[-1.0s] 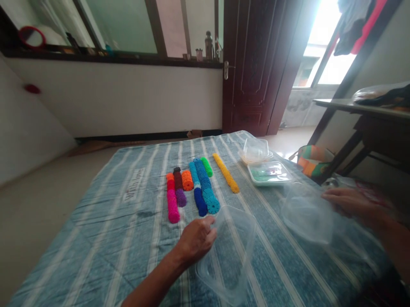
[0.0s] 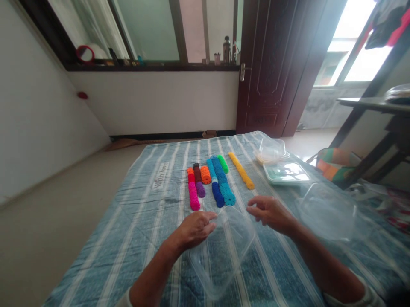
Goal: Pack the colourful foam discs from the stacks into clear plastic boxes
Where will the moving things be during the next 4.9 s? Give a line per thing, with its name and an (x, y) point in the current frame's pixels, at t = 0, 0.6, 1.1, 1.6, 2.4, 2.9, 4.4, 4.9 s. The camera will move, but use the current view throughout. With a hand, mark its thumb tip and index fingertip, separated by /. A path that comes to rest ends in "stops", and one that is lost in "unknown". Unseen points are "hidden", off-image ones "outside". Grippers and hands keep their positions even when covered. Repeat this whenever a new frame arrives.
clear plastic box: (225, 247) (217, 248) stops
right hand: (248, 209)/(248, 210) (239, 226)/(235, 212) (237, 206)/(237, 200) (229, 202)/(230, 192) (229, 201)/(229, 192) (229, 200)/(229, 191) (229, 201)/(228, 193) (231, 200)/(228, 189)

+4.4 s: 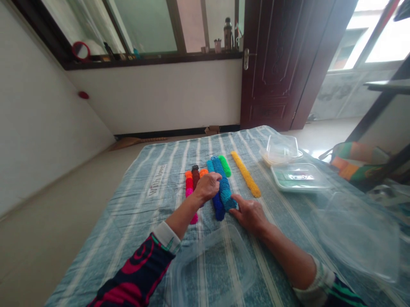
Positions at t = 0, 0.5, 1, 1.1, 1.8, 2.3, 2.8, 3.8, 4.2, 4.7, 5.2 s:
bunch of turquoise foam discs: (230, 205) (232, 204) (233, 204) (233, 205) (215, 257) (200, 298) (192, 295) (188, 264) (188, 262) stops
left hand: (222, 182)/(222, 181) (197, 206)/(200, 213) (188, 236)/(191, 243) (189, 236)/(191, 244) (194, 258)/(195, 258) (196, 248)/(198, 248) (186, 294)/(196, 249) (187, 269)/(187, 239) (187, 265)/(185, 239) (188, 262)/(184, 236) (188, 262)/(185, 237)
right hand: (232, 210)/(231, 200) (234, 210)/(230, 195) (235, 210)/(232, 198) (236, 209)/(232, 198) (220, 251)/(217, 253) (210, 280)/(206, 298) (201, 282)/(193, 291) (236, 198)/(230, 190) (233, 203)/(228, 189) stops

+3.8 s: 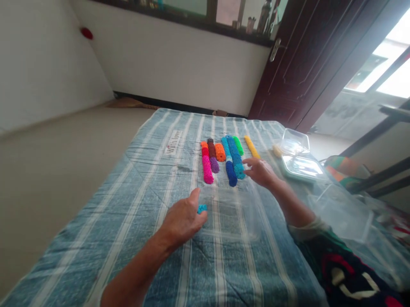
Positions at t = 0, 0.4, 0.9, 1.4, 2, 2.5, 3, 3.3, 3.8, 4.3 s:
bunch of turquoise foam discs: (240, 173) (240, 171) (239, 170) (239, 170) (240, 171) (240, 170) (221, 215) (214, 220) (212, 218) (210, 221)
left hand: (202, 211)/(200, 192) (201, 209)/(198, 192) (202, 208)/(197, 190) (202, 207)/(197, 191) (202, 207)/(198, 192) (202, 207)/(198, 192) (205, 209)/(199, 189) (210, 212)/(203, 183) (207, 216)/(206, 216) (205, 225)/(205, 221)
right hand: (245, 171)/(241, 163) (240, 175)/(237, 164) (240, 175)/(237, 164) (240, 175)/(238, 165) (240, 175)/(240, 167) (241, 176)/(239, 168) (228, 213)/(220, 216) (221, 216)/(213, 221) (218, 214)/(212, 219) (217, 217)/(210, 222)

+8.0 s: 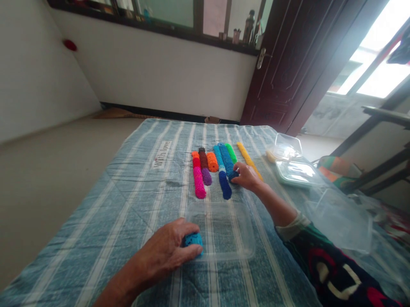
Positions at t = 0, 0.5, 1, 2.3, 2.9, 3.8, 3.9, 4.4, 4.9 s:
bunch of blue foam discs: (233, 176) (233, 176) (218, 240) (207, 245) (208, 242) (212, 250) stops
right hand: (233, 180)/(233, 172) (234, 180)/(234, 173) (224, 246)/(215, 246) (215, 241)/(202, 243) (216, 242)/(203, 241) (215, 239)/(199, 231) (216, 238)/(197, 227) (218, 236)/(196, 219) (236, 171)/(232, 164)

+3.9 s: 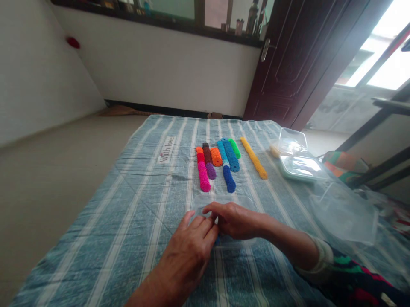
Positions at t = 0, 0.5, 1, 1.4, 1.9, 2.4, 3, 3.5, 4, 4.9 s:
bunch of blue foam discs: (234, 166) (234, 166) (234, 166) (234, 163) (234, 163) (236, 165) (232, 235) (226, 236) stops
left hand: (207, 242)/(222, 229) (208, 236)/(220, 230) (208, 244)/(219, 234) (211, 247)/(219, 232) (210, 246)/(218, 233) (215, 247)/(219, 234) (217, 247)/(221, 234) (217, 245)/(224, 228) (219, 245)/(226, 223) (219, 241)/(229, 229)
right hand: (221, 228)/(203, 217) (222, 226)/(201, 210) (239, 165)/(235, 159) (234, 169)/(230, 155) (234, 170)/(231, 158) (237, 169)/(236, 161) (238, 233)/(231, 239) (232, 235)/(217, 226) (232, 236)/(214, 223) (228, 230)/(210, 218)

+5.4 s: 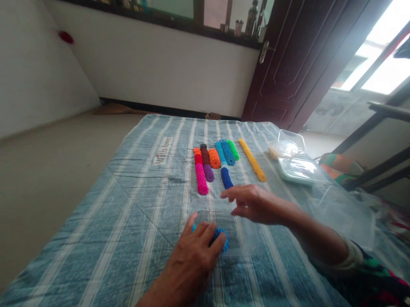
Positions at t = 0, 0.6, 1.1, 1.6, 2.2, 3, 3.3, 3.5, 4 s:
bunch of blue foam discs: (231, 160) (231, 160) (229, 158) (229, 157) (229, 157) (230, 157) (230, 157) (231, 160) (240, 229)
right hand: (233, 213)/(220, 200) (231, 164)/(228, 154) (231, 164)/(227, 155) (230, 164)/(226, 154) (231, 164)/(228, 155) (230, 163)/(229, 154) (231, 163)/(229, 155) (232, 163)/(231, 157) (245, 229)/(241, 233)

